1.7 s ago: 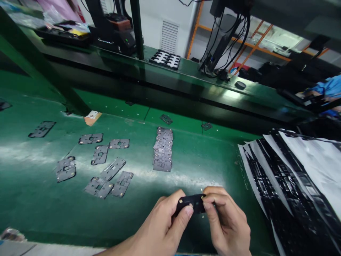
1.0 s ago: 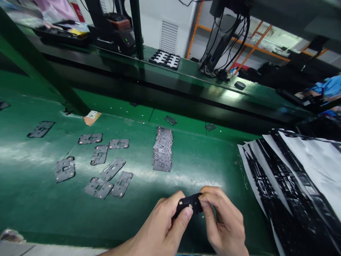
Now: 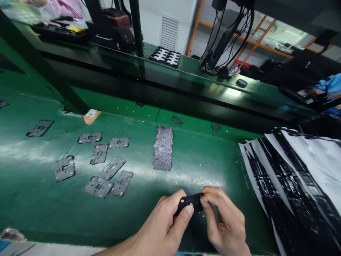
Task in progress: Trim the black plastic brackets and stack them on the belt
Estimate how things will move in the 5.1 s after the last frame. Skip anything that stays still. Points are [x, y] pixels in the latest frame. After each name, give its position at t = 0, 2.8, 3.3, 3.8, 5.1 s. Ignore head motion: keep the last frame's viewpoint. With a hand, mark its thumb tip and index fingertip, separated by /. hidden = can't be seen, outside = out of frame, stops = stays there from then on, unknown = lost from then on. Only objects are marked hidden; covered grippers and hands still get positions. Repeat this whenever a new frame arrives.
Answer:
black plastic bracket: [190, 204] hidden [159, 201] [157, 183] [183, 202]
black plastic bracket: [177, 120] [121, 122] [102, 125] stops
black plastic bracket: [216, 127] [123, 122] [125, 126] stops
right hand: [209, 201]/[202, 204] [120, 123]/[123, 119] [124, 124]/[128, 120] [166, 185]/[169, 189] [189, 208]/[190, 225]

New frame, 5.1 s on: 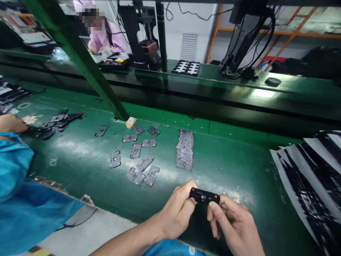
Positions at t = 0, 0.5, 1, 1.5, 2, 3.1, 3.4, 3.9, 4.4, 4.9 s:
black plastic bracket: [205, 198] [213, 194] [216, 199] [213, 202] [208, 198] [203, 199] [202, 199] [200, 199] stops
left hand: [194, 197]/[193, 205] [208, 196]/[207, 205] [212, 198]/[205, 220] [206, 198]/[201, 217] [200, 188]/[199, 204] [196, 190]/[195, 206] [195, 188]/[194, 206] [195, 187]/[189, 201] [193, 185]/[188, 202] [193, 193]/[189, 206]
right hand: [210, 202]/[211, 221] [220, 198]/[217, 208] [225, 196]/[221, 197] [226, 196]/[224, 205] [217, 197]/[219, 203] [212, 197]/[212, 202] [211, 198]/[211, 202] [208, 202]/[207, 202] [206, 196]/[207, 200] [205, 192]/[207, 202]

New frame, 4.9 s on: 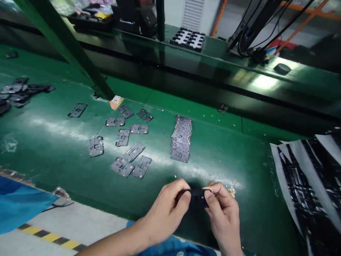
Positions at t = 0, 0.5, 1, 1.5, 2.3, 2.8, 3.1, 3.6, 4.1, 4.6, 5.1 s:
black plastic bracket: [197, 198] [182, 160] stops
black plastic bracket: [223, 109] [223, 109] [223, 109] [241, 108] [226, 192] [206, 203] [203, 203] [204, 205] [206, 207] [207, 198] [207, 201]
left hand: [190, 191]/[185, 205] [176, 159]/[176, 159] [175, 148]/[177, 142] [183, 151]/[181, 137] [210, 186]/[201, 194] [211, 202]/[200, 209] [206, 203]/[193, 216] [206, 205]/[194, 219] [209, 207]/[197, 222] [206, 197]/[195, 207] [194, 187]/[189, 204]
right hand: [205, 191]/[204, 199] [223, 129]/[225, 129] [221, 112]/[224, 107] [229, 110]/[232, 108] [218, 183]/[205, 187] [215, 200]/[216, 194] [215, 203]/[213, 201] [218, 209]/[214, 203] [221, 205]/[217, 205] [240, 201]/[237, 202] [214, 206]/[209, 205]

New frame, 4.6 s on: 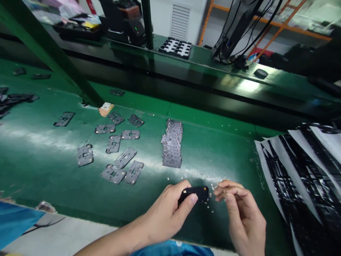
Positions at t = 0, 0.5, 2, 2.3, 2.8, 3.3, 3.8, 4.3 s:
black plastic bracket: [194, 194] [194, 196] [200, 188] [201, 193] [200, 196] [194, 196] [192, 197] [189, 196]
left hand: [195, 195]/[185, 205] [183, 186]/[179, 203] [194, 189]/[191, 202] [197, 193]/[191, 207] [194, 196]/[188, 211] [185, 186]/[179, 205] [182, 182]/[175, 202] [184, 185]/[175, 203]
right hand: [226, 195]/[223, 196] [203, 202]/[198, 202] [211, 190]/[205, 180] [214, 190]/[205, 189] [212, 190]/[203, 194] [204, 193]/[198, 196] [199, 200]/[193, 195] [197, 192]/[190, 192]

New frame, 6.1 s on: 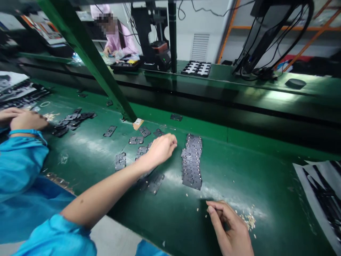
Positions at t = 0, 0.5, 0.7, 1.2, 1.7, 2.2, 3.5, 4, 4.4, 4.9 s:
black plastic bracket: [176, 117] [181, 116] [211, 144] [208, 202] [189, 170] [196, 216] [222, 240] [222, 240] [223, 245] [222, 249]
left hand: [174, 144]/[175, 144] [184, 119]/[182, 118] [195, 142]/[198, 146] [198, 217]/[197, 187] [188, 181]/[189, 199] [198, 210]/[192, 229] [220, 231]/[203, 244] [219, 236]/[206, 250] [220, 238]/[206, 255] [223, 246]/outside
right hand: [209, 208]/[206, 207] [214, 211]/[208, 212] [224, 204]/[215, 196] [215, 220]/[210, 212] [201, 197]/[200, 187] [216, 219]/[215, 204] [239, 236]/[235, 234] [241, 240]/[236, 235] [244, 245]/[237, 241] [244, 248]/[237, 245]

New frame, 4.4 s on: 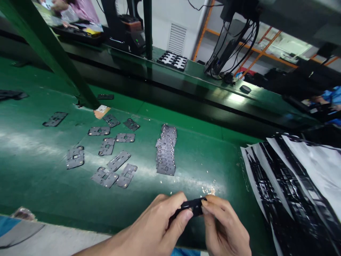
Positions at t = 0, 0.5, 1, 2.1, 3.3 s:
black plastic bracket: [191, 208] [190, 212] [190, 213] [194, 220] [192, 210]
left hand: [189, 208]/[177, 226] [192, 214]/[181, 231] [190, 215]/[181, 231] [194, 223]/[179, 241] [193, 211]/[179, 227]
right hand: [207, 209]/[202, 207] [207, 211]/[202, 210] [206, 213]/[202, 211] [211, 216]/[205, 219] [209, 212]/[203, 213]

